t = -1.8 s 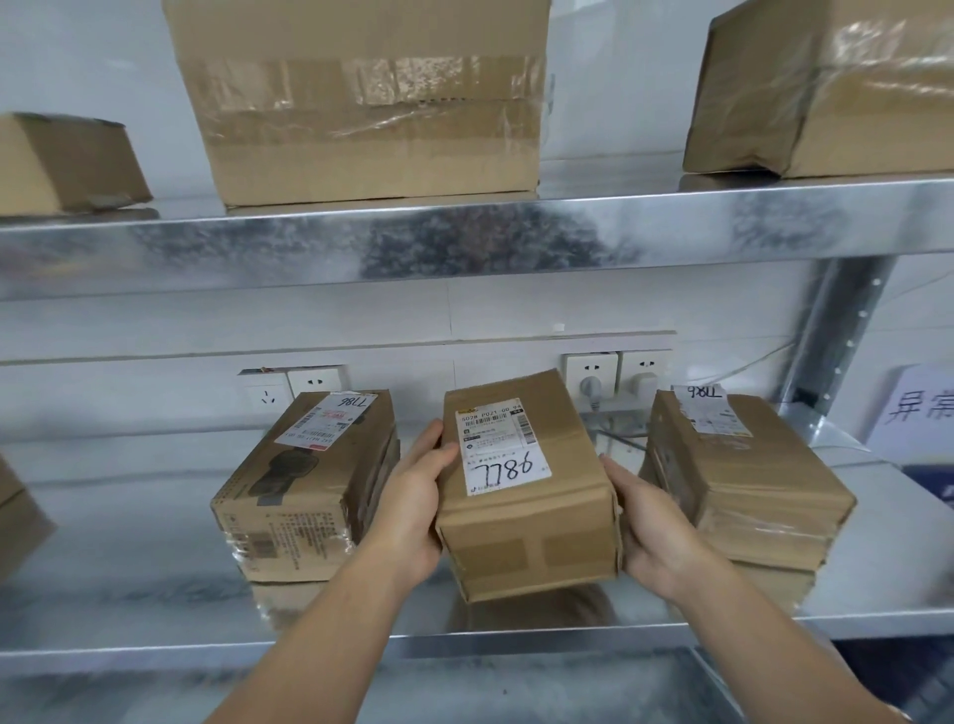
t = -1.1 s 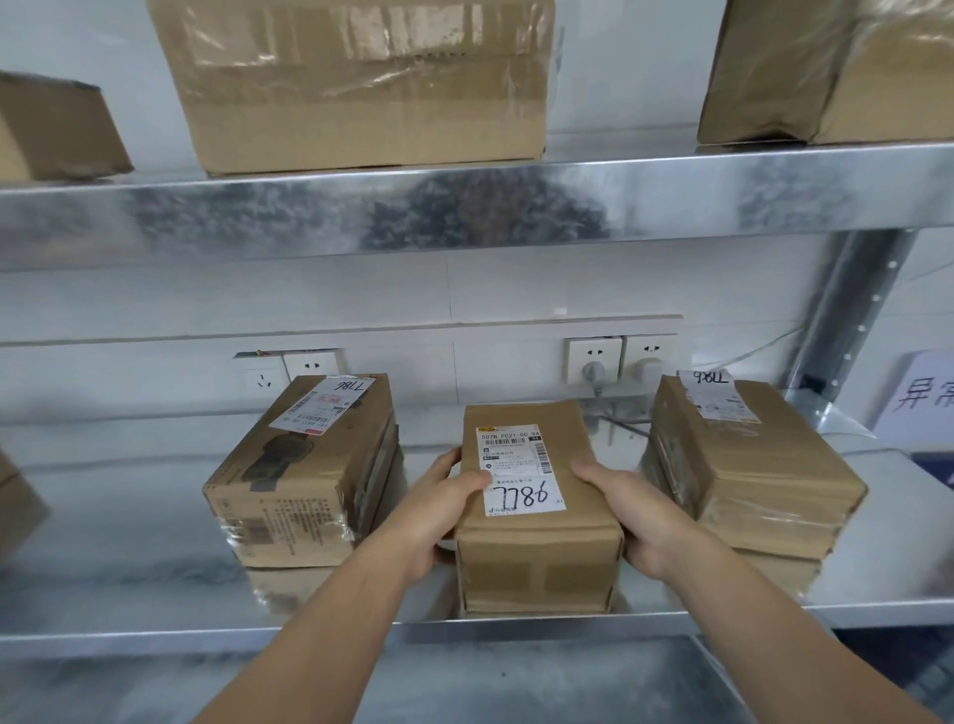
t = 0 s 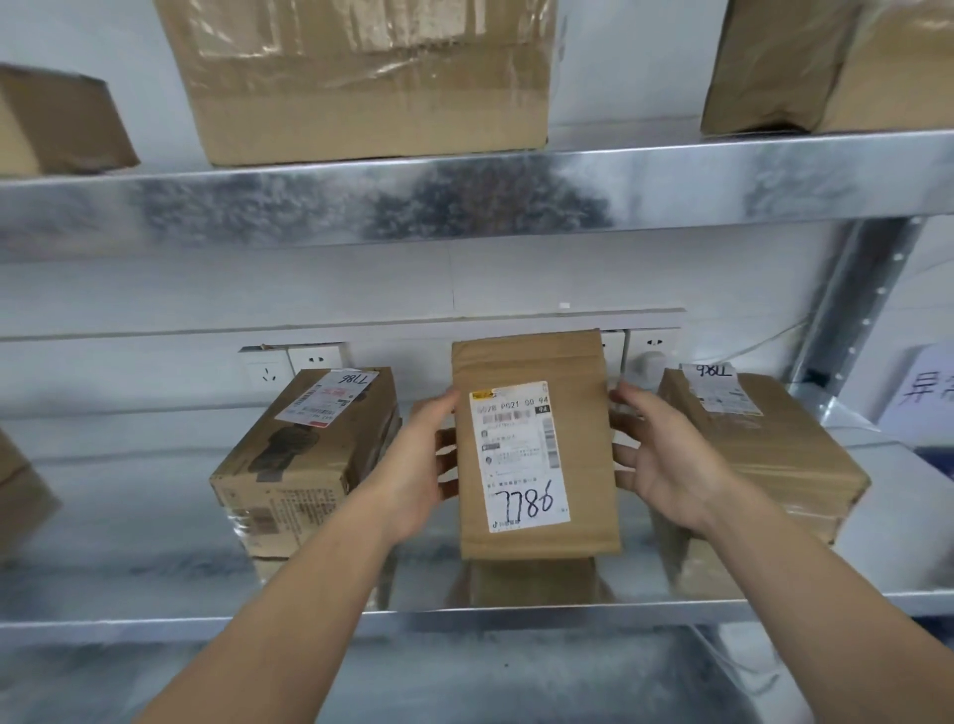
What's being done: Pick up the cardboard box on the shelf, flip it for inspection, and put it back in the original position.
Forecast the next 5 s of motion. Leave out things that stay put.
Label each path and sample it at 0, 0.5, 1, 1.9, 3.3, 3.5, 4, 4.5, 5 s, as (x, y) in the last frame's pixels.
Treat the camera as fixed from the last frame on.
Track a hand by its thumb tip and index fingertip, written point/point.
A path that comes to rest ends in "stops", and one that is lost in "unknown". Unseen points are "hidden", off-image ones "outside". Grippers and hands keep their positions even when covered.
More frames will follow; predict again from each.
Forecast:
smooth cardboard box with white label: (534, 446) (531, 462) (531, 467) (530, 461) (534, 495) (531, 501) (534, 497) (532, 480) (531, 461)
left hand: (466, 391)/(479, 411) (479, 381)/(494, 413) (482, 400)/(480, 412) (439, 427)/(443, 424) (467, 453)/(464, 450) (473, 457)/(465, 448) (468, 457)/(466, 456) (463, 456)/(462, 449) (445, 411)/(442, 409)
right hand: (608, 386)/(593, 396) (580, 364)/(564, 385) (559, 389)/(567, 393) (618, 411)/(600, 435) (585, 440)/(591, 443) (572, 457)/(583, 465) (573, 461)/(575, 461) (572, 452)/(579, 444) (622, 378)/(607, 385)

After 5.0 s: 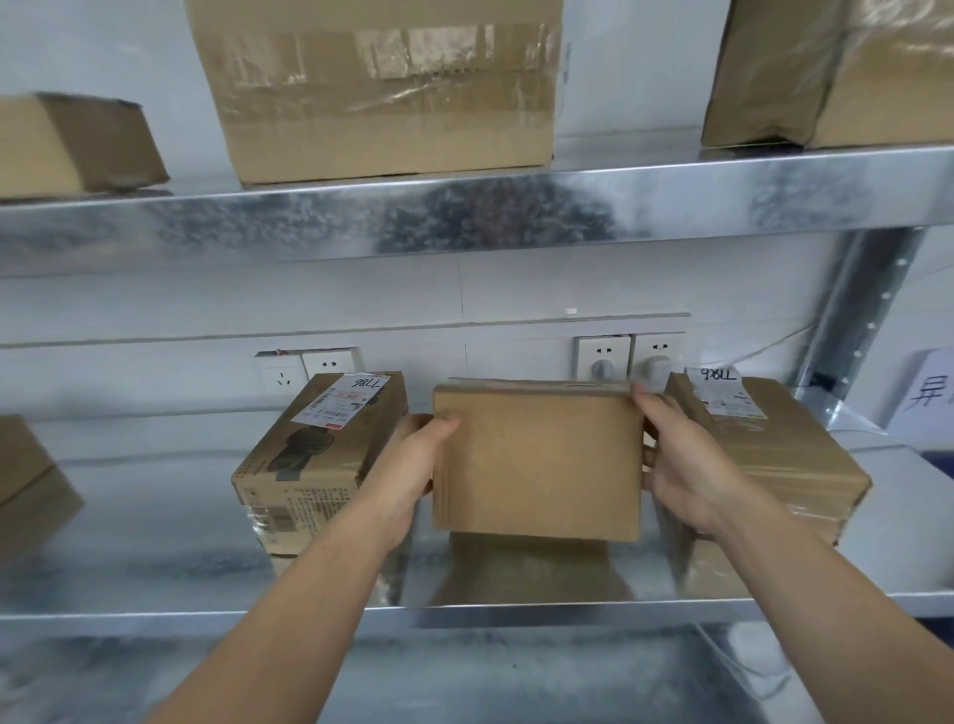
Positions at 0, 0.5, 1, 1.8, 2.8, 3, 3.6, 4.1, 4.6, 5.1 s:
left hand: (455, 413)/(452, 411) (467, 416)/(465, 429) (465, 432)/(461, 431) (460, 411)/(448, 424) (465, 423)/(454, 425) (456, 405)/(456, 428) (437, 420)/(456, 429) (454, 395)/(460, 415) (481, 380)/(481, 407) (485, 383)/(488, 413)
right hand: (626, 381)/(612, 388) (599, 411)/(613, 409) (594, 418)/(607, 397) (586, 412)/(591, 416) (588, 419)/(587, 419) (593, 419)/(591, 419) (631, 438)/(629, 422) (592, 413)/(566, 424) (562, 375)/(557, 425) (559, 377)/(562, 426)

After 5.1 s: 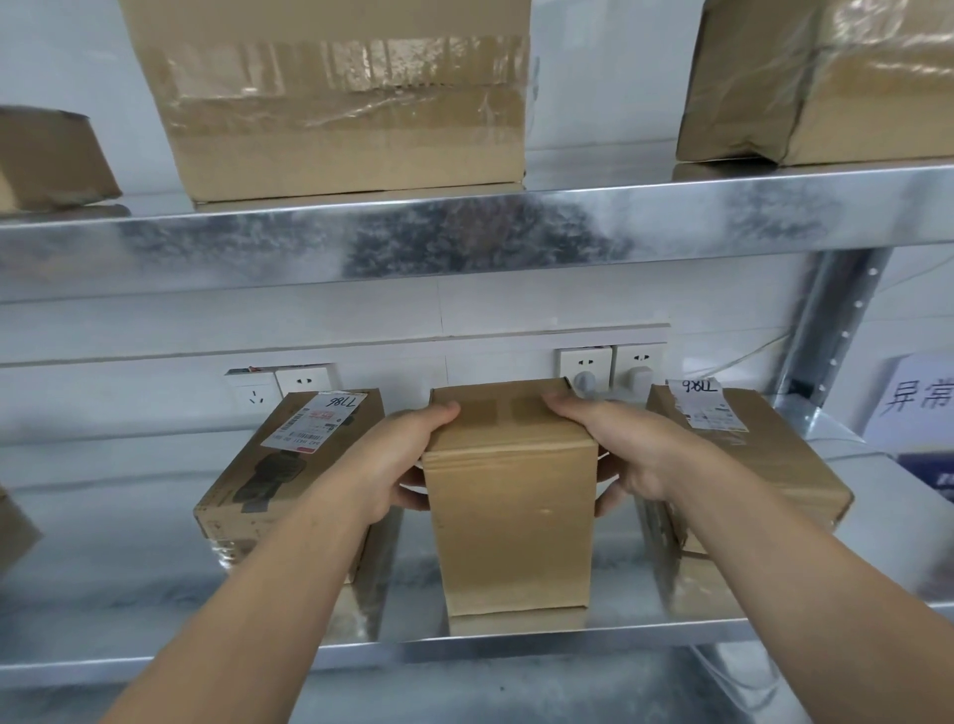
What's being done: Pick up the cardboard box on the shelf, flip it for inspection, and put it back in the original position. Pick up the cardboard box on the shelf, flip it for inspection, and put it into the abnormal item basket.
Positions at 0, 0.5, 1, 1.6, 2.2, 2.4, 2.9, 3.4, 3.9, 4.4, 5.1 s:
smooth cardboard box with white label: (510, 494) (514, 496) (515, 496) (509, 488) (511, 490) (509, 492) (472, 498) stops
creased cardboard box with overhanging label: (753, 461) (753, 461) (753, 461) (753, 461) (753, 461) (753, 461) (753, 461) (753, 461) (753, 461) (746, 479) (727, 453)
left hand: (463, 404)/(467, 436) (464, 413)/(461, 429) (466, 416)/(466, 429) (464, 466)/(453, 449) (472, 484)/(479, 465) (482, 478)/(472, 452) unknown
right hand: (539, 397)/(543, 448) (541, 405)/(542, 445) (543, 409)/(545, 446) (571, 423)/(563, 429) (559, 474)/(565, 434) (553, 483)/(554, 438) (536, 480)/(525, 449) (655, 388)/(630, 388) (784, 381)/(775, 388) (794, 421)/(772, 432) (779, 414)/(746, 428)

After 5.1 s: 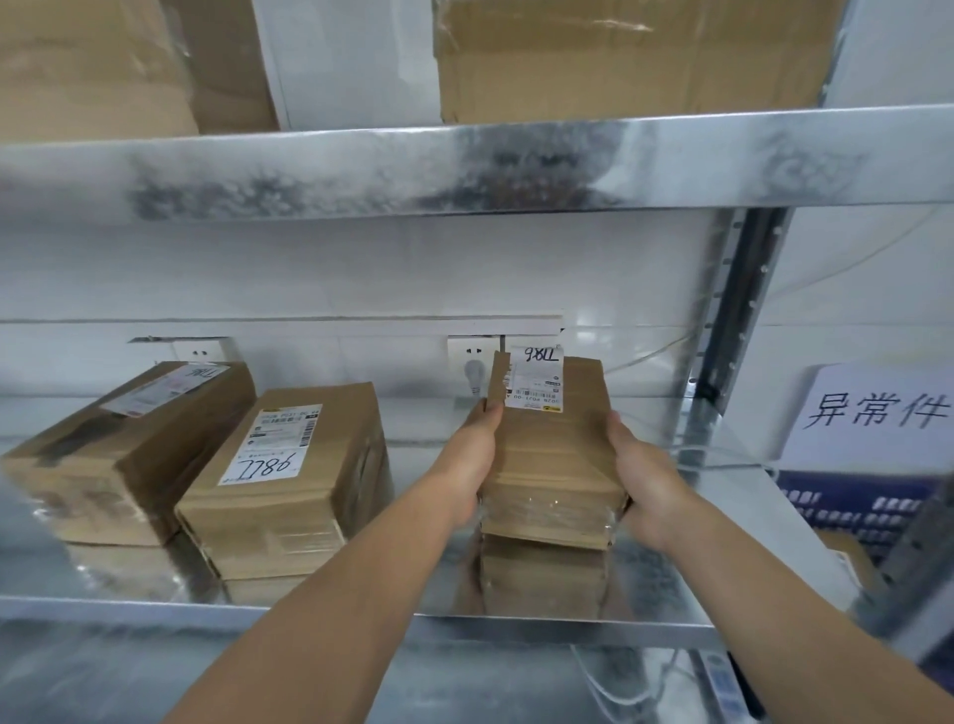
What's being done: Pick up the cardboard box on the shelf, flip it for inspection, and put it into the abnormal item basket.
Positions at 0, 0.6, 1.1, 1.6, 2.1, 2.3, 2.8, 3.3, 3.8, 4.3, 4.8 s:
creased cardboard box with overhanging label: (552, 448) (555, 426) (549, 418) (556, 428) (565, 427) (555, 427) (559, 412) (552, 434) (556, 445) (544, 423) (549, 428)
left hand: (502, 393)/(500, 398) (467, 379)/(496, 391) (467, 363)/(516, 374) (475, 375)/(528, 392) (478, 370)/(511, 375) (477, 382)/(517, 394) (481, 387)/(514, 397) (460, 368)/(508, 390) (480, 400)/(497, 401) (442, 383)/(482, 393) (484, 346)/(543, 376)
right hand: (607, 411)/(591, 425) (640, 383)/(605, 391) (647, 370)/(584, 372) (639, 376)/(576, 394) (667, 376)/(592, 375) (685, 361)/(606, 364) (642, 369)/(603, 365) (640, 351)/(613, 377) (617, 382)/(630, 397) (620, 432)/(609, 379) (608, 369)/(547, 408)

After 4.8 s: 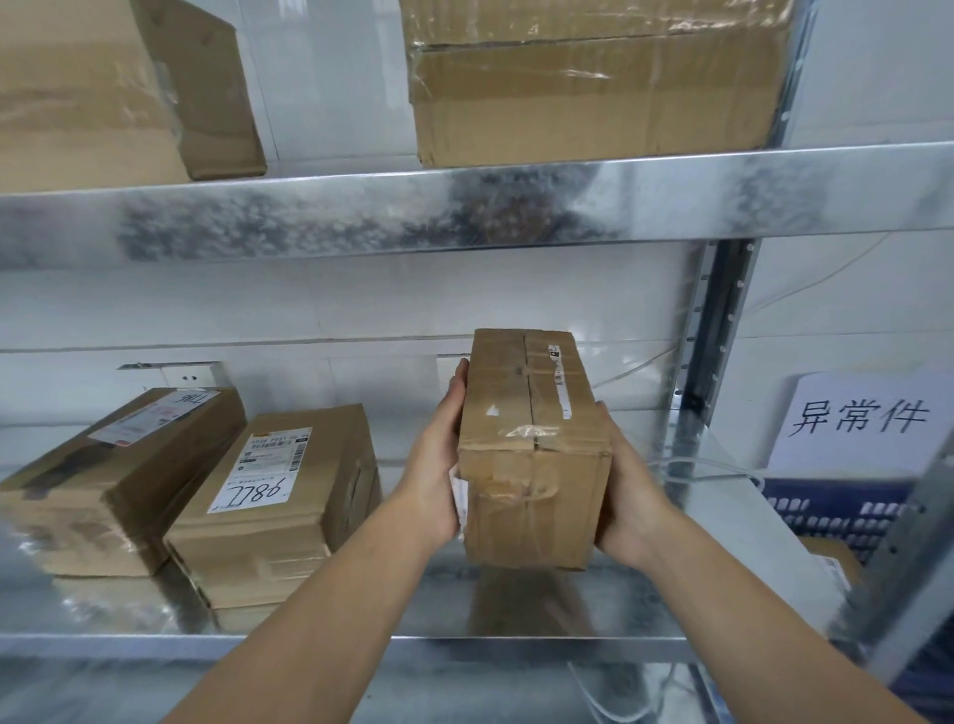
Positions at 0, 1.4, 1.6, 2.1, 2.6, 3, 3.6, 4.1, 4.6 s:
creased cardboard box with overhanging label: (532, 448) (533, 454) (523, 432) (522, 451) (529, 466) (527, 430) (528, 428) (538, 452) (544, 446)
left hand: (468, 369)/(525, 396) (479, 399)/(508, 414) (460, 390)/(476, 383) (450, 380)/(488, 384) (468, 387)/(509, 397) (452, 387)/(481, 370) (453, 372)/(490, 374) (467, 387)/(490, 384) (484, 408)/(484, 395)
right hand: (589, 388)/(531, 427) (587, 392)/(551, 418) (572, 399)/(551, 395) (588, 391)/(558, 391) (581, 407)/(565, 407) (586, 418)/(572, 391) (598, 346)/(551, 350) (601, 374)/(552, 389) (613, 414)/(601, 383)

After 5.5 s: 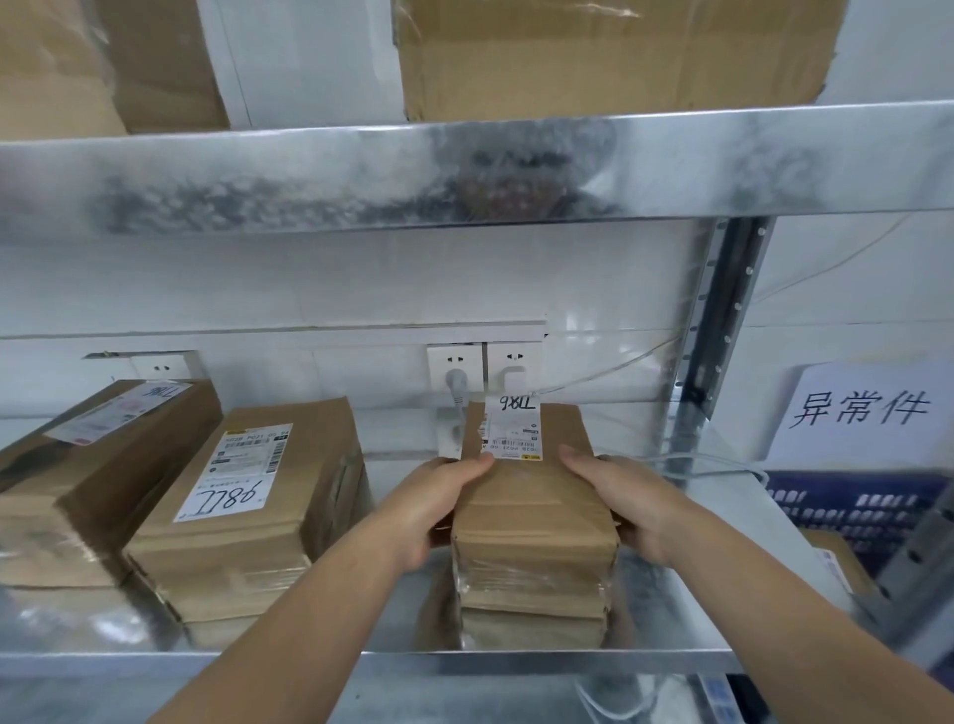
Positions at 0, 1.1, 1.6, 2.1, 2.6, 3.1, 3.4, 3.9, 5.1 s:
creased cardboard box with overhanging label: (532, 508) (532, 507) (541, 489) (534, 467) (525, 464) (533, 481) (534, 483) (540, 482) (523, 477)
left hand: (502, 460)/(496, 471) (500, 475)/(486, 474) (448, 467)/(464, 483) (451, 459)/(465, 444) (419, 365)/(464, 401) (481, 403)/(488, 418) (492, 407)/(489, 411) (477, 371)/(492, 406) (487, 420)/(502, 446)
right hand: (547, 450)/(549, 479) (539, 467)/(548, 474) (566, 459)/(564, 462) (567, 444)/(570, 420) (601, 389)/(579, 380) (562, 390)/(575, 405) (558, 402)/(568, 402) (575, 392)/(574, 397) (580, 392)/(538, 422)

